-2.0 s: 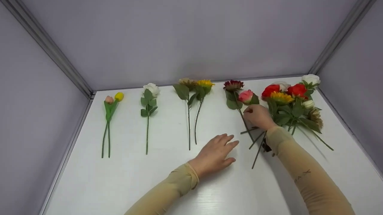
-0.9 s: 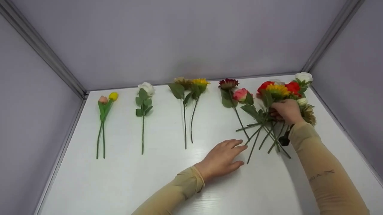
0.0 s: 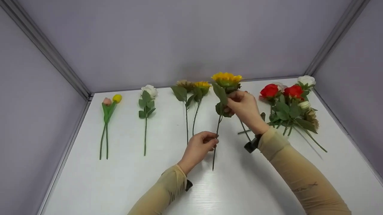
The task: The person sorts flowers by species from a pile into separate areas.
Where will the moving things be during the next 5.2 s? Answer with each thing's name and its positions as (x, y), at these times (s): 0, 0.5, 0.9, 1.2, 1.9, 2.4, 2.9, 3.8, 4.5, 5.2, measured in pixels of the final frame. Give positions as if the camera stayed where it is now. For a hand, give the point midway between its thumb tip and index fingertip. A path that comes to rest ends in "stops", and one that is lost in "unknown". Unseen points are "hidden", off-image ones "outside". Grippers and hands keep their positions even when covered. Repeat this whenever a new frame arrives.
yellow sunflower: (223, 108) (211, 102) (216, 107) (220, 99) (206, 100) (190, 106) stops
red rose: (285, 110) (285, 110) (285, 110) (285, 110) (285, 110) (285, 110) (285, 110) (285, 110) (285, 110) (267, 96)
left hand: (219, 137) (215, 131) (218, 134) (218, 142) (202, 138) (185, 138) (187, 138) (248, 151) (256, 160) (243, 138)
right hand: (224, 99) (221, 111) (215, 115) (217, 109) (208, 109) (210, 117) (217, 120) (300, 120) (310, 142) (280, 132)

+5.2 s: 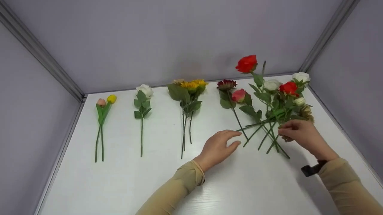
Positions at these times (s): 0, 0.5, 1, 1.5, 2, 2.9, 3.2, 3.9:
red rose: (263, 94) (204, 86) (195, 88) (196, 90) (143, 100) (134, 112) stops
left hand: (240, 137) (210, 107) (200, 108) (199, 112) (148, 115) (136, 126) (137, 126) (133, 120)
right hand: (276, 129) (214, 132) (201, 135) (200, 138) (191, 130) (178, 137) (180, 136) (190, 132)

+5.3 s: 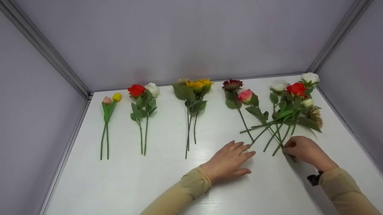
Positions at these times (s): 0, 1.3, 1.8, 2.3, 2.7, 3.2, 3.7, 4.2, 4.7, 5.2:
pink rose: (259, 115) (201, 100) (198, 102) (201, 102) (200, 103) (187, 101) (139, 104) (140, 110) stops
left hand: (252, 160) (206, 113) (201, 117) (203, 121) (202, 122) (189, 120) (142, 118) (140, 123) stops
right hand: (283, 149) (211, 144) (203, 147) (203, 148) (202, 149) (193, 146) (174, 136) (167, 138) (170, 138) unknown

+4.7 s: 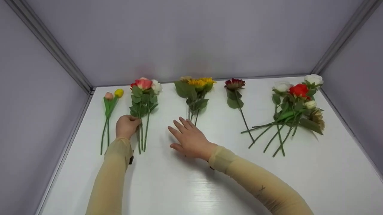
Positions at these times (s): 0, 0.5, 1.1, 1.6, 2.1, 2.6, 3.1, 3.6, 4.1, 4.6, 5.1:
red rose: (298, 108) (298, 108) (298, 108) (298, 108) (297, 109) (293, 108) (283, 101) (227, 103) (208, 107) (206, 107) (183, 101)
left hand: (141, 120) (142, 120) (147, 106) unknown

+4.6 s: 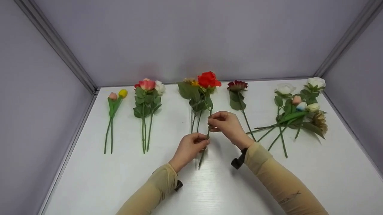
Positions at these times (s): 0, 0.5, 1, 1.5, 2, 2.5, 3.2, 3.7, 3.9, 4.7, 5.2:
red rose: (209, 107) (187, 102) (153, 103) (152, 105) (152, 105) (163, 109) (160, 105) (156, 106) stops
left hand: (209, 139) (181, 131) (146, 125) (147, 126) (147, 126) (148, 126) (149, 128) (148, 128) (148, 128) (197, 123) (245, 152)
right hand: (209, 118) (195, 118) (182, 125) (179, 130) (182, 131) (194, 127) (196, 129) (197, 130) (197, 130) (239, 111) (278, 112)

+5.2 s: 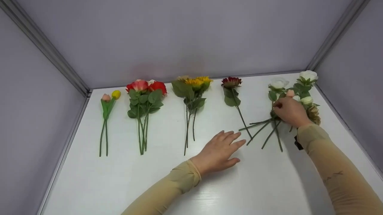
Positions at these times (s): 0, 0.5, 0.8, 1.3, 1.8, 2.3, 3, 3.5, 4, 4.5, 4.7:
cream white tulip: (281, 116) (282, 114) (280, 112) (245, 106) (235, 102) (224, 105) (214, 109) (152, 104) (93, 117) (100, 121) (100, 121)
left hand: (241, 148) (246, 152) (239, 143) (225, 136) (222, 136) (221, 138) (213, 136) (150, 126) (95, 134) (99, 135) (100, 135)
right hand: (272, 107) (270, 120) (269, 118) (240, 113) (233, 109) (223, 111) (213, 114) (190, 125) (164, 139) (168, 139) (169, 140)

